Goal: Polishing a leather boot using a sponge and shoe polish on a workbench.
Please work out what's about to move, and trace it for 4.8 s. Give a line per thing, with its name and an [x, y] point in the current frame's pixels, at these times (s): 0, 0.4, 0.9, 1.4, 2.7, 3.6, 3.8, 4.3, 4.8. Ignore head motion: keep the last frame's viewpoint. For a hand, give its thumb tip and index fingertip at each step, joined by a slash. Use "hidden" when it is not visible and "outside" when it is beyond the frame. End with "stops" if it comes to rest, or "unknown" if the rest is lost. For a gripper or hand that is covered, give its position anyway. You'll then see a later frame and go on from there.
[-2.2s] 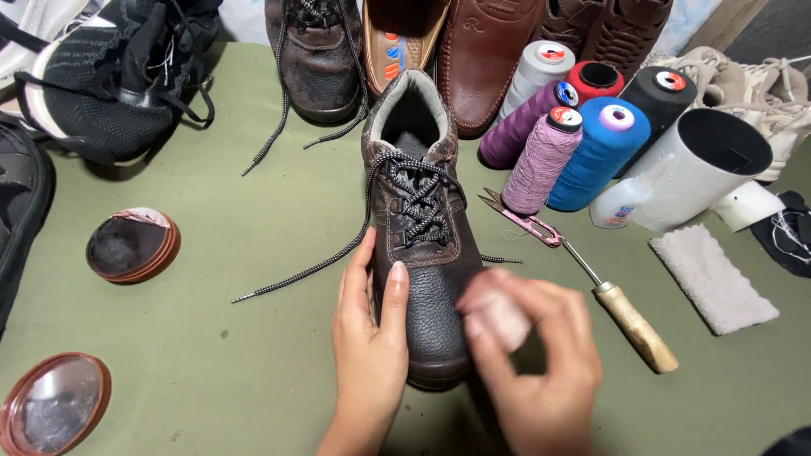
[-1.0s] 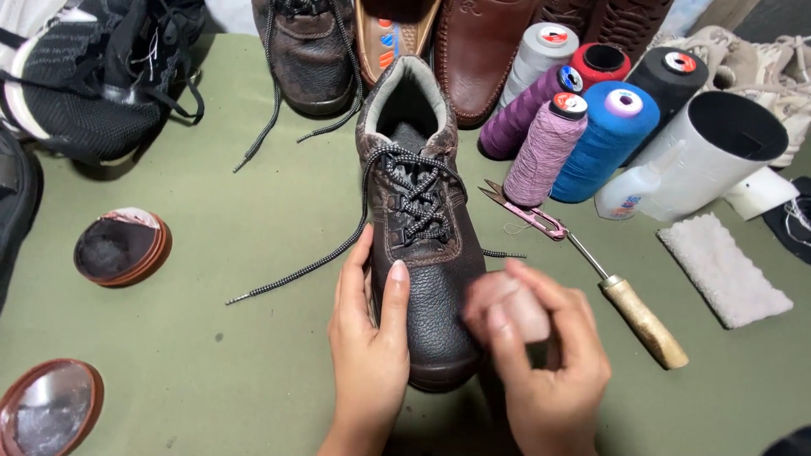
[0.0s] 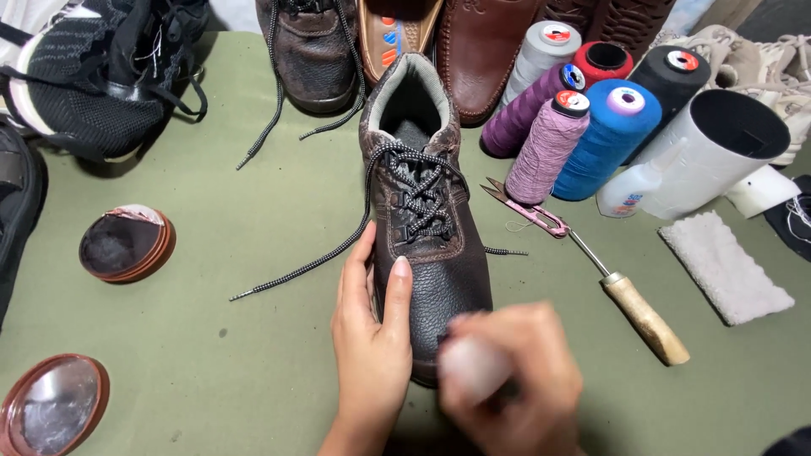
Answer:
small polish-stained sponge: [474, 365] [502, 266] [471, 285] [478, 283] [495, 337] [370, 323] [388, 283] [364, 304] [395, 280]
left hand: [398, 266]/[373, 227] [392, 266]/[374, 227] [377, 264]/[375, 226] [379, 265]/[376, 226] [383, 265]/[376, 228] [306, 269]/[363, 232] stops
right hand: [454, 351]/[459, 325] [480, 276]/[523, 240] [458, 290]/[491, 252] [459, 288]/[492, 255] [469, 343]/[497, 312] [390, 339]/[383, 285] [393, 307]/[392, 259] [379, 314]/[371, 272] [388, 300]/[396, 256]

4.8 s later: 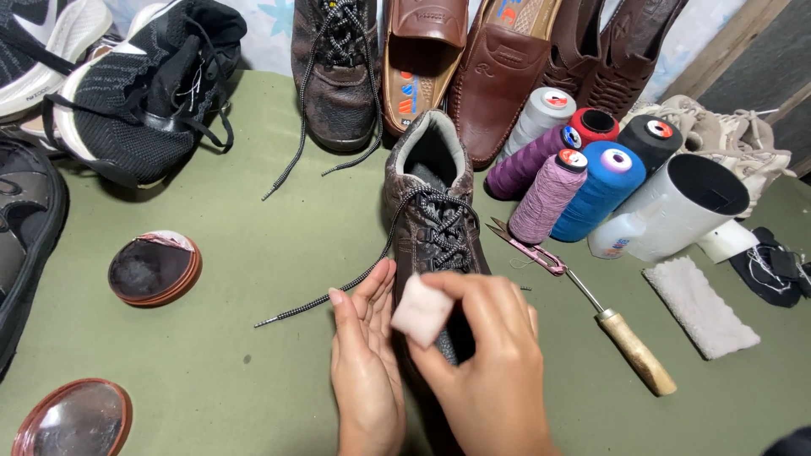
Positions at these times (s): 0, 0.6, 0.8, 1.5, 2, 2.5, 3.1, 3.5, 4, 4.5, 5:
small polish-stained sponge: [422, 310] [429, 328] [421, 319] [443, 347] [460, 372] [484, 312] [480, 309] [490, 315] [513, 294] [468, 323] [456, 336]
left hand: [333, 298]/[386, 265] [334, 296]/[388, 264] [338, 295]/[392, 264] [338, 296]/[392, 265] [344, 295]/[392, 267] [366, 290]/[398, 266] [411, 299]/[399, 263] [409, 300]/[400, 267] stops
right hand: [414, 329]/[424, 288] [422, 342]/[435, 298] [417, 338]/[427, 296] [433, 353]/[448, 319] [449, 373]/[467, 340] [474, 322]/[496, 288] [469, 326]/[482, 284] [476, 332]/[487, 288] [494, 313]/[507, 272] [470, 330]/[478, 285] [458, 341]/[462, 295]

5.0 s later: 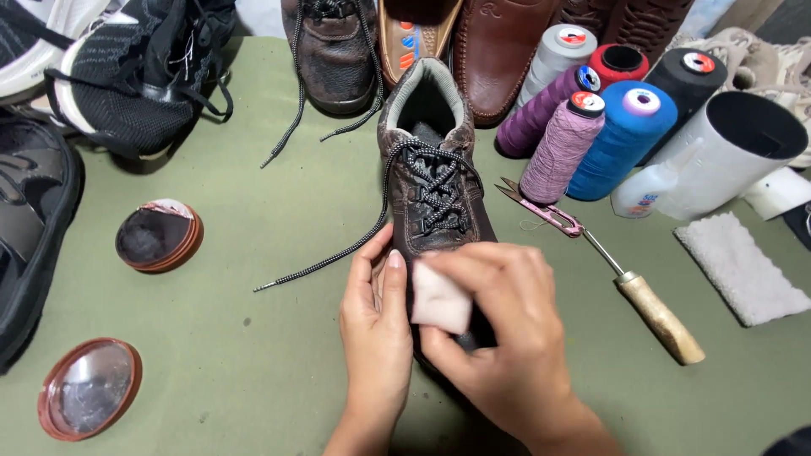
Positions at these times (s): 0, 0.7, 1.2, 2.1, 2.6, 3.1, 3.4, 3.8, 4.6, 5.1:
dark brown leather lace-up boot: [436, 215] [435, 218] [434, 218] [436, 220] [435, 221] [439, 223] [439, 223] [429, 223] [410, 221] [414, 222]
small polish-stained sponge: [441, 296] [484, 262] [500, 255] [491, 301] [504, 298] [545, 278] [533, 290] [567, 292] [597, 294] [598, 292]
left hand: [394, 259]/[394, 228] [394, 258]/[394, 228] [394, 258]/[394, 228] [357, 259]/[393, 226] [351, 260]/[393, 226] [412, 264]/[382, 222] [378, 262]/[387, 220] [344, 261]/[380, 217] [303, 260]/[373, 220] [307, 263]/[339, 217]
right hand: [444, 301]/[446, 253] [476, 282]/[488, 239] [498, 272]/[516, 231] [469, 326]/[483, 283] [493, 313]/[510, 274] [578, 275]/[545, 266] [570, 281]/[526, 264] [601, 283]/[565, 272] [615, 267]/[554, 263] [625, 272]/[558, 263]

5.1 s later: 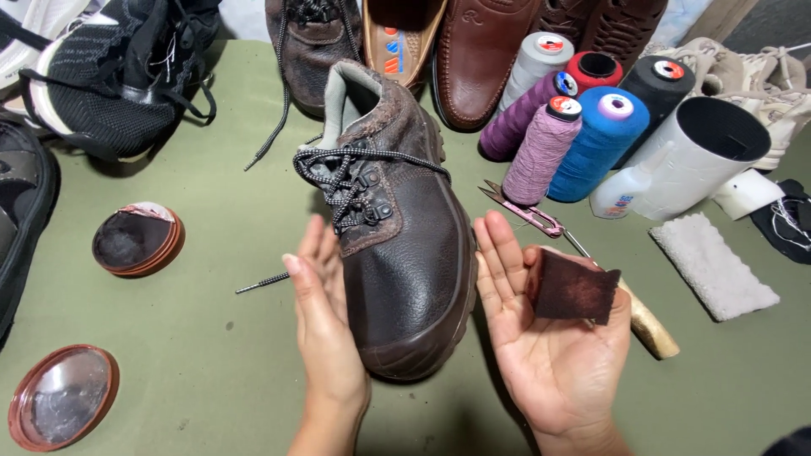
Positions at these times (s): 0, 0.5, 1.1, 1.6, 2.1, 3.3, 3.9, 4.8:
dark brown leather lace-up boot: [395, 223] [406, 224] [406, 232] [358, 195] [365, 276] [367, 291] [368, 291] [374, 293]
small polish-stained sponge: [574, 288] [575, 289] [570, 293] [573, 277] [585, 267] [496, 268] [483, 276] [518, 269]
left hand: [288, 265]/[322, 220] [339, 191]/[277, 145] [424, 141]/[379, 163] [312, 122]/[311, 131] [349, 288]/[358, 287] [394, 299]/[371, 259] [383, 295]/[363, 255] [424, 382]/[388, 325]
right hand: [599, 267]/[535, 260] [614, 279]/[541, 254] [602, 278]/[544, 256] [605, 273]/[554, 255] [604, 269]/[563, 237] [463, 283]/[509, 253] [453, 289]/[500, 259] [551, 276]/[520, 256]

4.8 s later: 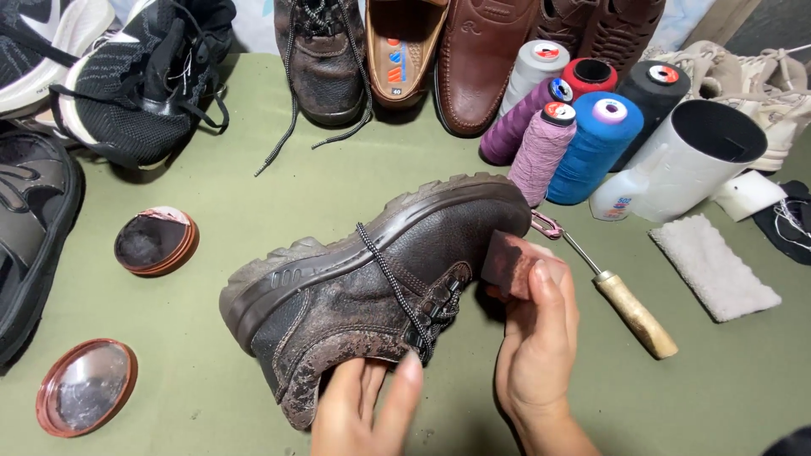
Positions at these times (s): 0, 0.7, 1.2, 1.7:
dark brown leather lace-up boot: [374, 289] [393, 286] [394, 286] [372, 283]
left hand: [421, 375]/[387, 321] [363, 212]/[362, 223] [309, 205]/[333, 213] [364, 397]/[391, 373]

